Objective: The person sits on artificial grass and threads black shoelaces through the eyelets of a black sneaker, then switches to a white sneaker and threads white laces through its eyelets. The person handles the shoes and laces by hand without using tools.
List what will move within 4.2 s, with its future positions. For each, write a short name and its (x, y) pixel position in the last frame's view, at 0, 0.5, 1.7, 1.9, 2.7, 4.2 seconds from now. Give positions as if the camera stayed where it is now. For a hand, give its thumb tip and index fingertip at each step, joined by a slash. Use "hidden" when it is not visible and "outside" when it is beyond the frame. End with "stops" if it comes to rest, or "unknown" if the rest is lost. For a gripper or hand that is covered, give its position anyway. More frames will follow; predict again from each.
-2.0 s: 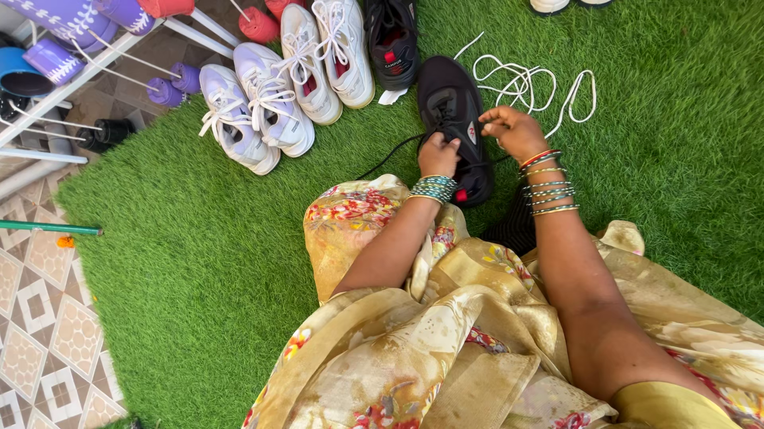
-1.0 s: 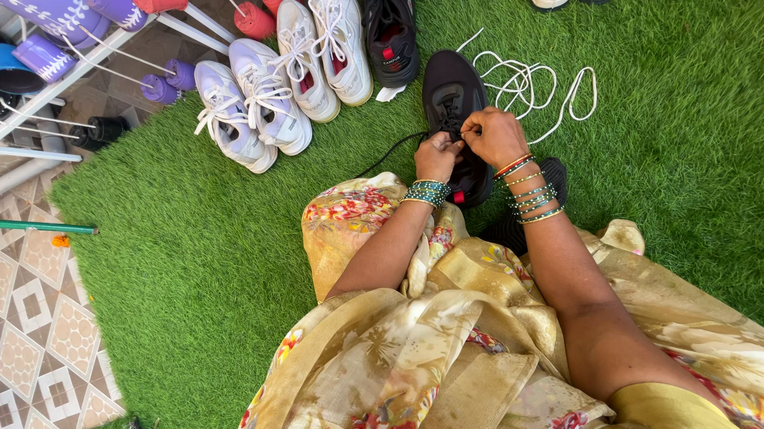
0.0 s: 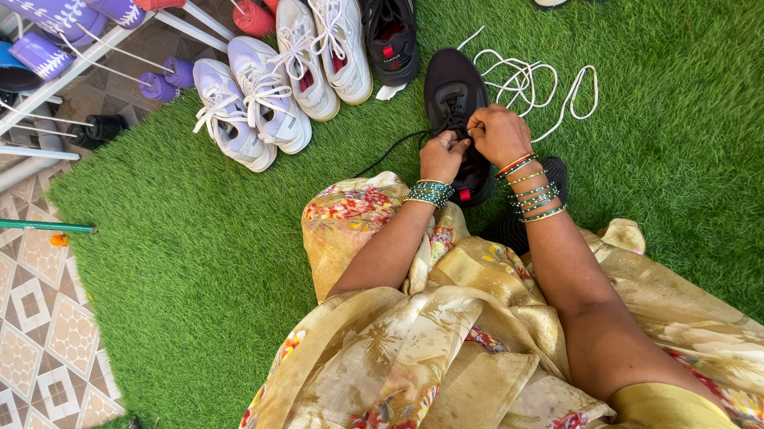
left hand: (468, 141)/(462, 143) (467, 140)/(455, 138) (459, 124)/(461, 117) (455, 121)/(455, 119) (446, 112)/(450, 109) (455, 126)/(452, 120)
right hand: (473, 132)/(474, 129) (472, 134)/(472, 130) (465, 123)/(469, 119) (464, 124)/(462, 120) (462, 123)/(465, 125) (461, 145)/(473, 127)

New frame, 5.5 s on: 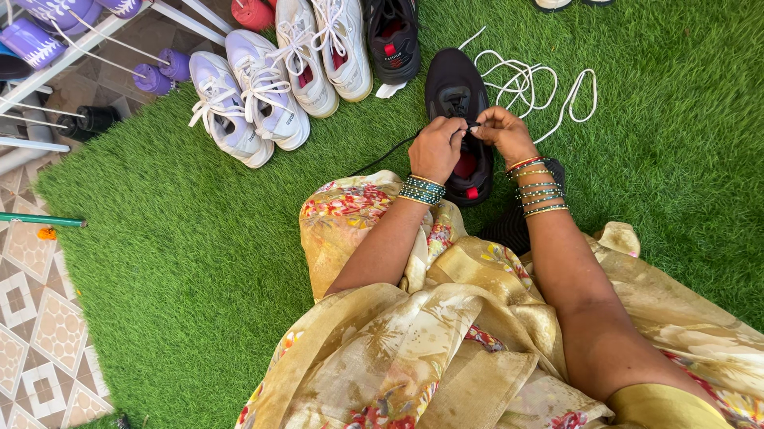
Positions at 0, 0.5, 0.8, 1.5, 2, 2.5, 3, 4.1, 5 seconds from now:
black shoelace: (466, 124) (464, 123) (463, 124) (463, 124) (464, 124) (463, 124) (463, 125) (460, 124) (449, 120)
left hand: (462, 131)/(464, 127) (462, 135)/(458, 130) (461, 141)/(458, 138) (463, 138)/(457, 136) (464, 140)/(458, 138) (464, 135)/(459, 133) (451, 133)/(457, 131) (427, 106)/(427, 104) (426, 113)/(422, 106)
right hand: (475, 129)/(478, 123) (475, 134)/(474, 124) (476, 133)/(476, 123) (475, 134)/(476, 122) (475, 134)/(477, 123) (475, 136)/(476, 123) (468, 137)/(472, 125) (487, 123)/(489, 119) (475, 151)/(480, 116)

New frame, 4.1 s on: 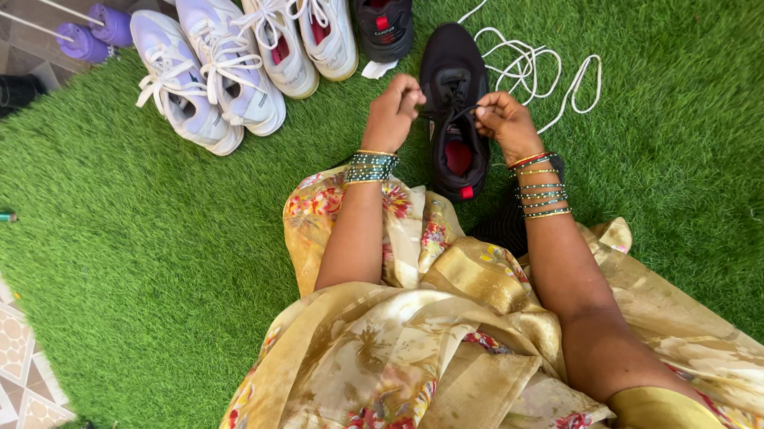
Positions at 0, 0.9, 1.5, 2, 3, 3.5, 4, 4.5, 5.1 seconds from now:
black sneaker with red heel tab: (455, 111) (461, 111) (460, 113) (460, 115) (465, 121) stops
black shoelace: (451, 113) (442, 110) (449, 116) (454, 117) (448, 127) (464, 119) (461, 127) (472, 125) (479, 138)
left hand: (418, 94)/(418, 92) (417, 102)/(413, 95) (447, 176)/(433, 170) (450, 148)/(441, 125) (419, 153)/(431, 139) (463, 154)/(469, 159) (447, 144)/(436, 112) (470, 154)/(468, 132) (457, 145)/(454, 132)
right hand: (479, 111)/(481, 107) (468, 142)/(473, 105) (465, 141)/(470, 117) (464, 135)/(466, 122) (465, 167)/(476, 131) (468, 140)/(477, 127) (482, 133)/(484, 125) (491, 127)/(496, 115) (524, 143)/(516, 149)

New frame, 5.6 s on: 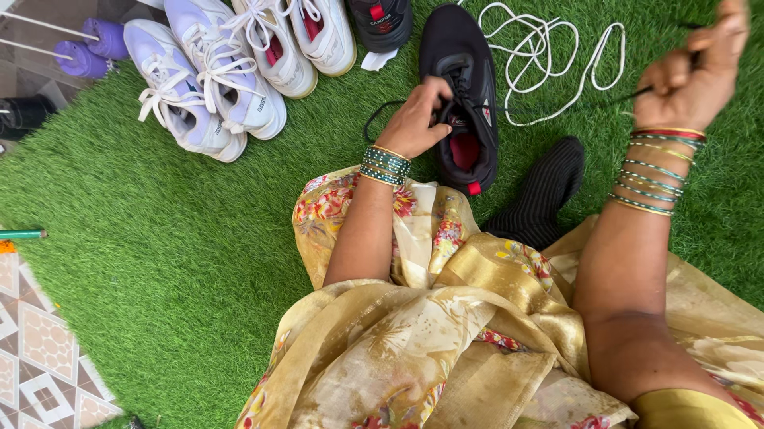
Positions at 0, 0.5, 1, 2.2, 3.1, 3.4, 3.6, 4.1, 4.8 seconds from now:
black shoelace: (513, 111) (471, 94) (468, 94) (459, 102) (494, 105) (496, 110) (496, 112) (451, 112) (449, 109)
left hand: (449, 128)/(445, 94) (444, 116)/(441, 103) (445, 120)/(443, 110) (435, 122)/(433, 118) (438, 124)/(431, 122) (439, 125)/(432, 123) (439, 126)/(431, 124) (442, 125)/(435, 123) (437, 122)/(437, 119)
right hand: (733, 30)/(733, 8) (491, 110)/(499, 84) (505, 88)/(511, 80) (478, 119)/(480, 100) (758, 30)/outside (757, 67)/outside (733, 68)/(726, 59) (465, 118)/(459, 110) (450, 118)/(465, 111)

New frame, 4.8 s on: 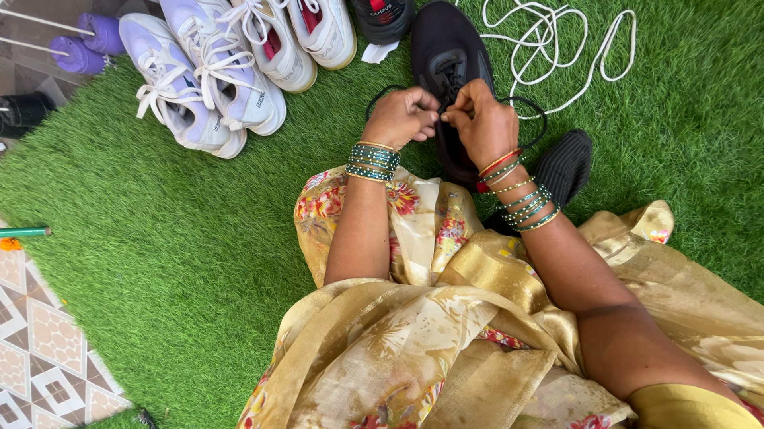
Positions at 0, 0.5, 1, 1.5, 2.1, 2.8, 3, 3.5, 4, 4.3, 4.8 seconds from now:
black shoelace: (446, 101) (447, 102) (468, 110) (470, 107) (472, 104) (475, 107) (463, 105) (465, 104) (468, 102) (460, 100) (459, 101)
left hand: (434, 115)/(435, 112) (440, 117)/(439, 112) (435, 119)/(433, 117) (434, 118)/(432, 118) (432, 118)/(429, 119) (434, 120)/(433, 116) (436, 116)/(434, 111) (446, 115)/(440, 110) (454, 136)/(433, 109) (441, 129)/(432, 111) (442, 133)/(435, 109)
right hand: (448, 111)/(462, 103) (453, 125)/(462, 95) (502, 114)/(506, 94) (507, 92)/(510, 93) (536, 66)/(530, 67) (536, 84)/(548, 59) (481, 123)/(484, 104) (499, 105)/(505, 96) (485, 116)/(502, 84) (481, 103)/(486, 95) (484, 110)/(485, 103)

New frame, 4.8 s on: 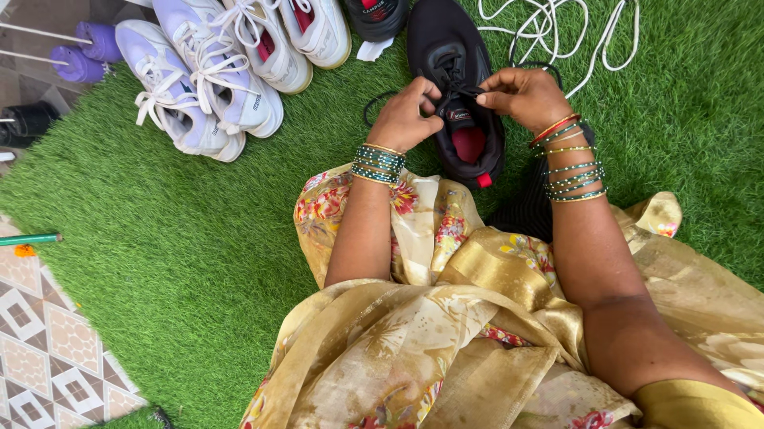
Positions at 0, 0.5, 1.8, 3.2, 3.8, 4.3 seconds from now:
black shoelace: (457, 91) (459, 91) (461, 102) (465, 96) (469, 99) (482, 93)
left hand: (439, 125)/(433, 99) (444, 125)/(432, 109) (433, 149)/(429, 130) (423, 118)/(417, 116) (433, 110)/(418, 78) (485, 134)/(491, 137)
right hand: (483, 100)/(484, 92) (483, 101)/(485, 93) (480, 146)/(487, 130) (500, 103)/(499, 95) (524, 81)/(514, 70) (550, 31)/outside

